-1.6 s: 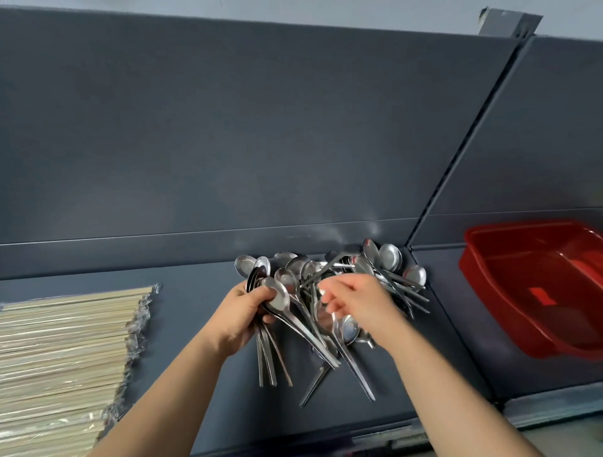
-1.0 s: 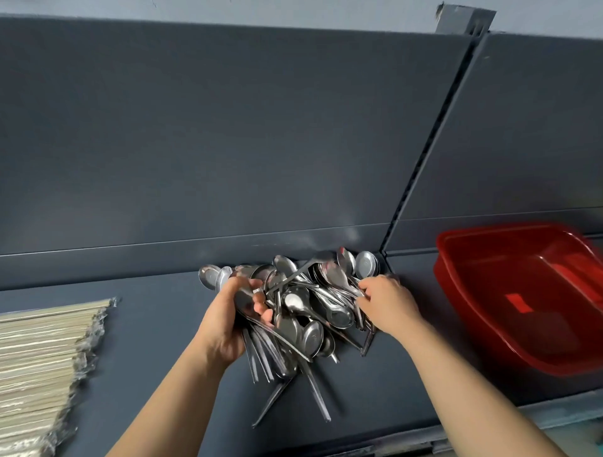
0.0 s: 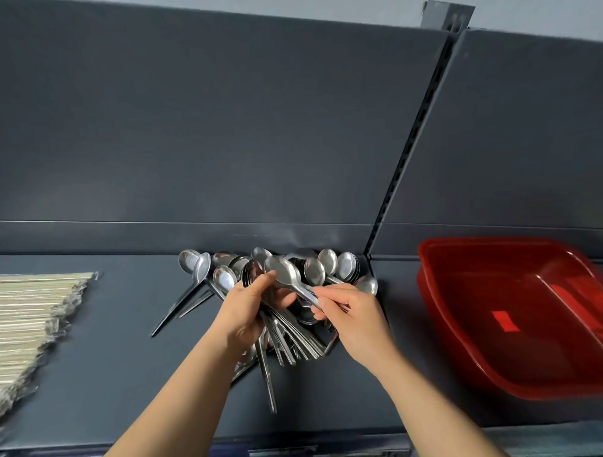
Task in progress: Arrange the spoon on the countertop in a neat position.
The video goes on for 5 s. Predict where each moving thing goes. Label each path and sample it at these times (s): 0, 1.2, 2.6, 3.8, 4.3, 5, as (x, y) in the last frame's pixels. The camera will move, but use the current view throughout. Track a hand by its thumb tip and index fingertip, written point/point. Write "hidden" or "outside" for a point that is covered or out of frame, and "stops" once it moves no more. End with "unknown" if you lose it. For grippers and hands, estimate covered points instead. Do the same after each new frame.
bunch of steel spoons: (280, 316) (267, 315) (289, 311) (291, 304) (284, 317) (281, 318)
left hand: (279, 274)/(286, 281) (267, 259)/(271, 268) (289, 254)/(288, 264) (302, 251)/(305, 264) (293, 276)/(293, 280) (287, 267)/(292, 281)
right hand: (321, 299)/(309, 291) (341, 295)/(326, 289) (360, 290)/(368, 296) (330, 263)/(335, 268) (307, 279)/(305, 271) (301, 307)/(288, 301)

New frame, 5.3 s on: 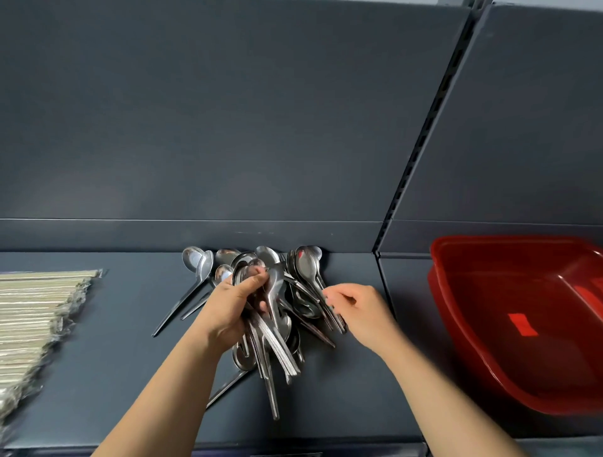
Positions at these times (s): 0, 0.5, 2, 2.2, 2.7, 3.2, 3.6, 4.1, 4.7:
bunch of steel spoons: (268, 320) (263, 319) (277, 328) (262, 332) (222, 338) (226, 329) (238, 334) (246, 324) (235, 324)
left hand: (269, 276)/(268, 277) (261, 265)/(263, 274) (269, 272)/(285, 276) (259, 280)/(270, 282) (214, 277)/(228, 287) (226, 265)/(236, 279) (241, 271)/(248, 276) (247, 269)/(256, 271) (229, 272)/(235, 275)
right hand: (328, 296)/(331, 304) (340, 304)/(344, 313) (306, 313)/(290, 328) (293, 325)/(272, 310) (330, 288)/(335, 301) (326, 312)/(330, 322) (342, 302)/(333, 287) (317, 304)/(304, 313) (262, 303)/(247, 300)

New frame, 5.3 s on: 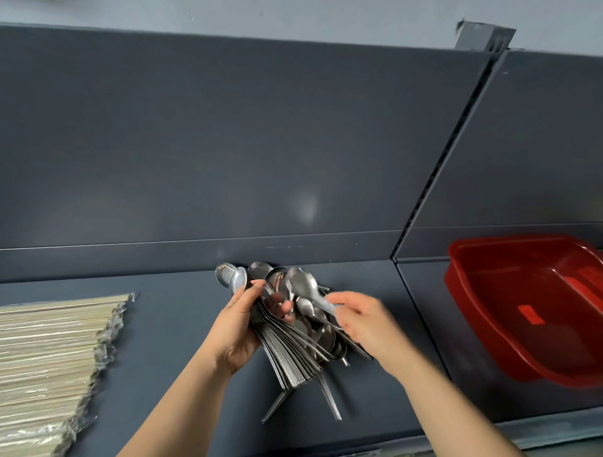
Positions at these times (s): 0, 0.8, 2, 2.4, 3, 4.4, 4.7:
bunch of steel spoons: (280, 339) (258, 380) (241, 383) (242, 382) (262, 385) (260, 370) (257, 360)
steel spoon: hidden hidden hidden hidden hidden (280, 315) (263, 323)
steel spoon: (283, 396) (283, 396) (287, 368) (304, 364) (291, 373) hidden hidden
left hand: (269, 281)/(273, 283) (269, 313)/(268, 323) (249, 343)/(252, 320) (252, 332)/(248, 324) (266, 329)/(272, 323) (252, 331)/(253, 316) (251, 318)/(248, 310)
right hand: (339, 310)/(325, 308) (336, 329)/(351, 340) (308, 333)/(320, 335) (307, 339)/(303, 324) (279, 338)/(274, 341) (308, 325)/(309, 327) (294, 341)/(294, 345)

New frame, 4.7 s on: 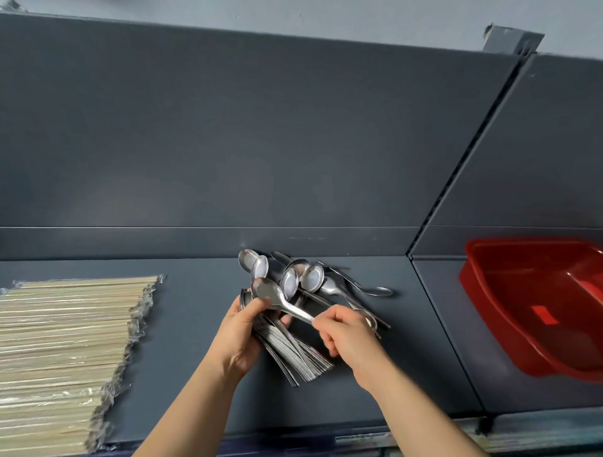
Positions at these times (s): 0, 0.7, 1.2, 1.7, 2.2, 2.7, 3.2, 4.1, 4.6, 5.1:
bunch of steel spoons: (281, 341) (275, 340) (282, 349) (305, 358) (292, 357) (301, 338) (296, 335) (294, 324) (260, 329) (234, 342)
steel spoon: (349, 299) (349, 299) (349, 299) (349, 297) (349, 295) (325, 298) hidden hidden hidden hidden
steel spoon: hidden (344, 305) (360, 311) (299, 328) hidden hidden hidden hidden hidden hidden
left hand: (276, 301)/(273, 293) (271, 309)/(280, 290) (295, 292)/(292, 299) (322, 317)/(330, 304) (297, 325)/(306, 305) (302, 292)/(304, 292) (291, 290)/(290, 281) (274, 273)/(290, 275) (237, 288)/(251, 292) (225, 296)/(235, 293)
right hand: (315, 325)/(317, 329) (363, 307)/(360, 299) (376, 298)/(378, 286) (313, 302)/(316, 292) (345, 301)/(347, 292) (332, 314)/(339, 325) (305, 323)/(298, 318) (293, 324)/(287, 341) (290, 296)/(277, 330) (308, 276)/(317, 286)

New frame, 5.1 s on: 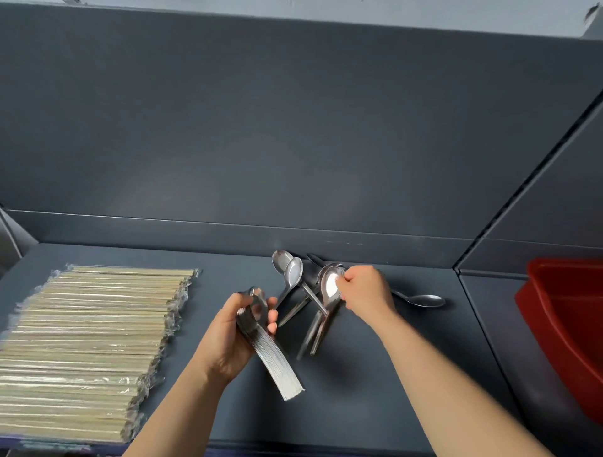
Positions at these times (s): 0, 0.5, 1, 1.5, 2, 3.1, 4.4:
bunch of steel spoons: (267, 349) (303, 354) (293, 349) (291, 340) (316, 351) (333, 351) (260, 331)
steel spoon: (406, 298) (406, 298) (406, 298) (406, 298) (406, 298) (394, 289) hidden
left hand: (260, 300)/(270, 297) (318, 293)/(328, 300) (305, 313)/(303, 303) (298, 296)/(299, 288) (325, 294)/(335, 299) (339, 318)/(348, 307) (237, 281)/(242, 282)
right hand: (344, 284)/(353, 295) (318, 298)/(330, 307) (333, 285)/(349, 279) (370, 246)/(374, 261) (343, 285)/(339, 287) (400, 293)/(386, 293) (317, 272)/(304, 288)

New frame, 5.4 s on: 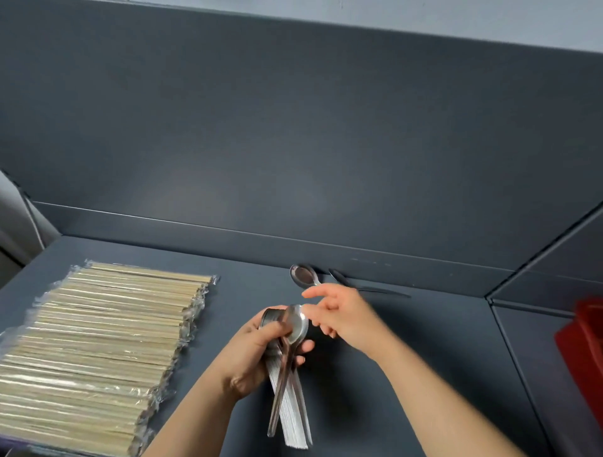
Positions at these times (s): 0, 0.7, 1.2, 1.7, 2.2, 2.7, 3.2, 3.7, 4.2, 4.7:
bunch of steel spoons: (284, 377) (289, 358) (308, 355) (320, 359) (382, 410) (413, 440) (409, 439) (409, 441) (408, 435) (408, 434)
steel spoon: (304, 276) (292, 307) hidden hidden hidden hidden hidden hidden hidden hidden
steel spoon: (364, 287) (364, 287) (361, 288) (332, 348) hidden hidden hidden hidden hidden hidden
left hand: (297, 327)/(302, 316) (296, 308)/(292, 300) (303, 307)/(302, 297) (312, 309)/(312, 304) (403, 361)/(399, 335) (439, 384)/(419, 364) (426, 380)/(398, 359) (417, 376)/(391, 350) (420, 378)/(391, 348) (398, 364)/(384, 347)
right hand: (302, 313)/(303, 302) (321, 340)/(316, 349) (376, 293)/(370, 278) (342, 355)/(324, 352) (390, 415)/(393, 397) (416, 431)/(421, 415) (412, 432)/(404, 411) (415, 426)/(402, 409) (416, 425)/(406, 397) (422, 428)/(412, 400)

